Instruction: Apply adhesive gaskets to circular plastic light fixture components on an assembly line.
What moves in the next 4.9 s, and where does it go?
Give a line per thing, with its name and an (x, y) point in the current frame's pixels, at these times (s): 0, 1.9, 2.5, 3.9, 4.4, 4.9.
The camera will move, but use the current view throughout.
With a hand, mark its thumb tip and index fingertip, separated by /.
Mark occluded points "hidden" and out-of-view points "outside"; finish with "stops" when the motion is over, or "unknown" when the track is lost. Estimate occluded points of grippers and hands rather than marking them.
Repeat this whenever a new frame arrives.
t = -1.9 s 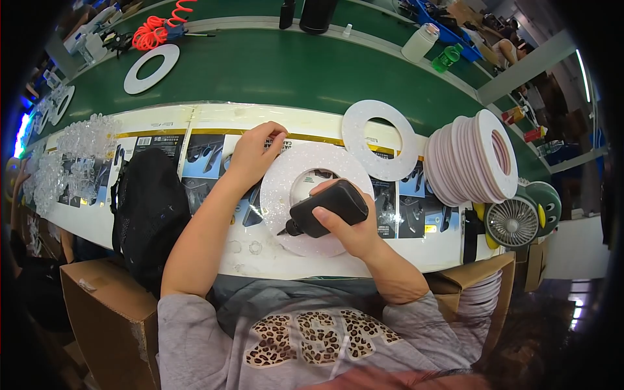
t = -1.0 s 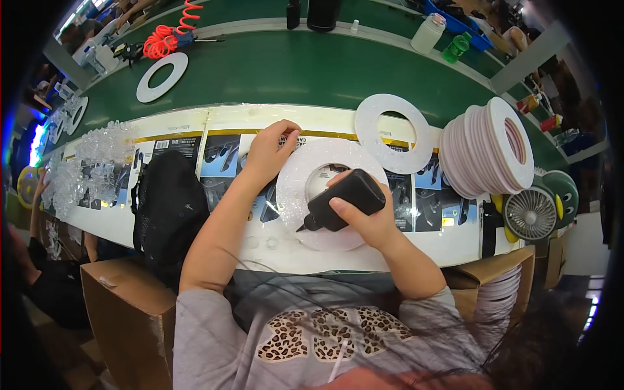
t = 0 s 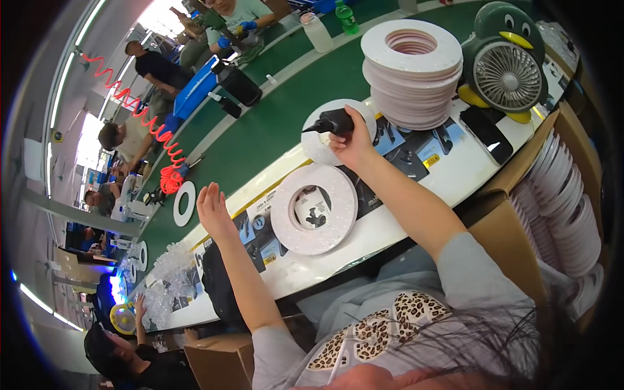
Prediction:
black glue bottle: (333, 123) (354, 114) (354, 113) (342, 126) (337, 136) (328, 152)
flat white plastic ring: (338, 132) (338, 132) (319, 130) (317, 212) stops
left hand: (205, 195)/(205, 187) (317, 146)/(334, 124) (309, 165)/(309, 149) (271, 190)/(269, 185) (259, 190)/(262, 187) (264, 190)/(266, 186)
right hand: (348, 106)/(337, 119) (364, 99)/(350, 110) (362, 99)/(345, 109) (351, 105)/(342, 117) (329, 127)/(332, 127) (318, 151)/(321, 146)

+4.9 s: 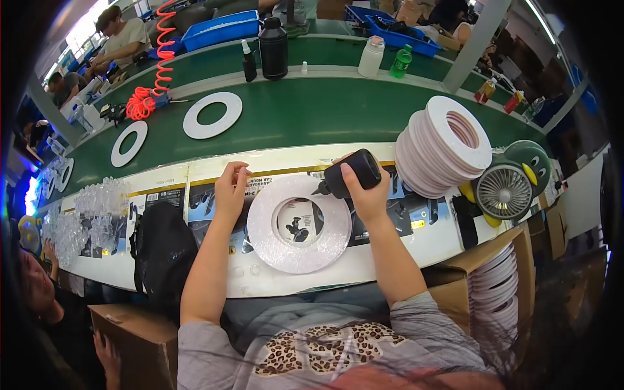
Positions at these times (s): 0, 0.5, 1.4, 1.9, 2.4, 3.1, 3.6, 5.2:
black glue bottle: (350, 174) (347, 174) (347, 172) (354, 172) (355, 174) (353, 174) (356, 172) (368, 163)
right hand: (343, 167)/(344, 163) (340, 166)/(343, 163) (340, 164)/(342, 163) (348, 163)/(350, 161) (347, 166)/(349, 164) (346, 165)/(348, 163) (348, 162)/(352, 158) (363, 151)/(365, 150)

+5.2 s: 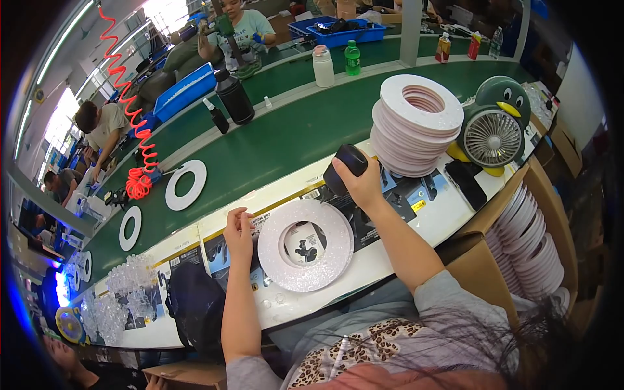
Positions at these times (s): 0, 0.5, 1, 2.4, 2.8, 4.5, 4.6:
black glue bottle: (344, 170) (336, 174) (334, 174) (350, 203) (349, 206) (358, 215) (358, 215)
right hand: (334, 161)/(338, 159) (328, 166)/(331, 165) (325, 167)/(329, 163) (337, 201)/(340, 195) (339, 203)/(342, 198) (350, 210)/(349, 206) (350, 210)/(349, 207)

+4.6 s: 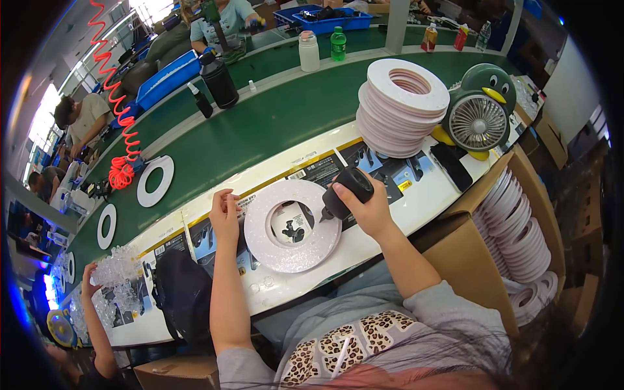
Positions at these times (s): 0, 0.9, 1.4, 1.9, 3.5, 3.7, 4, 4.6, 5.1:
black glue bottle: (346, 193) (365, 182) (364, 182) (364, 182) hidden (364, 190) (370, 186) (375, 187) (375, 206)
right hand: (338, 187)/(337, 185) (357, 176)/(357, 171) stops

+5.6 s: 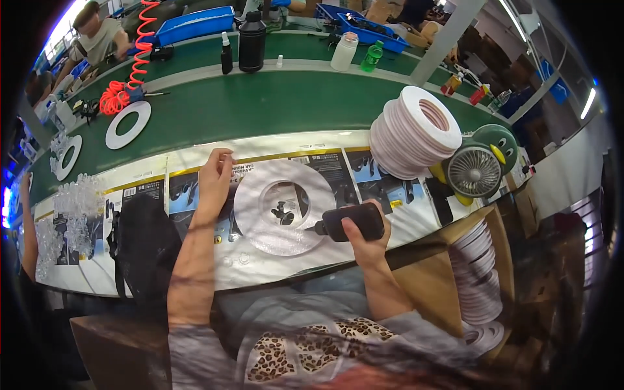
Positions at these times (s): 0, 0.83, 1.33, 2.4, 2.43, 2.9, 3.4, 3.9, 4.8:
black glue bottle: (350, 223) (349, 221) (352, 221) (367, 229) (366, 230) (357, 232) (356, 233) (359, 233) (336, 239)
right hand: (342, 221)/(352, 212) (340, 220)/(353, 209) (340, 219)/(356, 205) (355, 224)/(355, 219) (357, 226)/(358, 220) (352, 230)/(355, 220) (351, 232)/(355, 222) (355, 230)/(358, 221) (329, 241)/(332, 228)

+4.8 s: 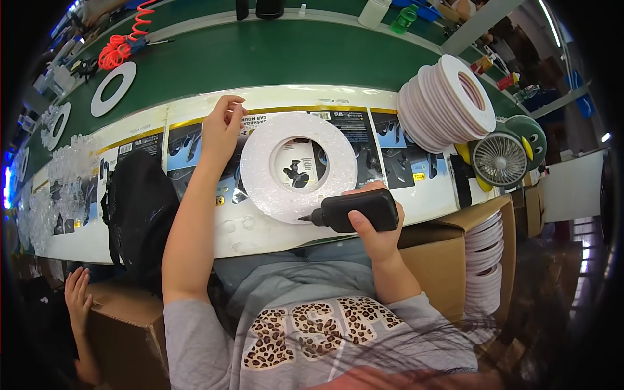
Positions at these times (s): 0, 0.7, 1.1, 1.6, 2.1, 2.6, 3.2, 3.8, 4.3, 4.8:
black glue bottle: (356, 212) (353, 210) (353, 210) (353, 211) (351, 198) (347, 196) (351, 194) hidden hidden (384, 156)
right hand: (348, 213)/(352, 198) (342, 213)/(349, 197) (341, 213)/(346, 197) (342, 214)/(352, 199) (347, 197)/(349, 185) (339, 196)/(343, 183) (342, 195)/(346, 182) (404, 149)/(390, 151) (405, 153)/(389, 149) (401, 146)/(387, 155)

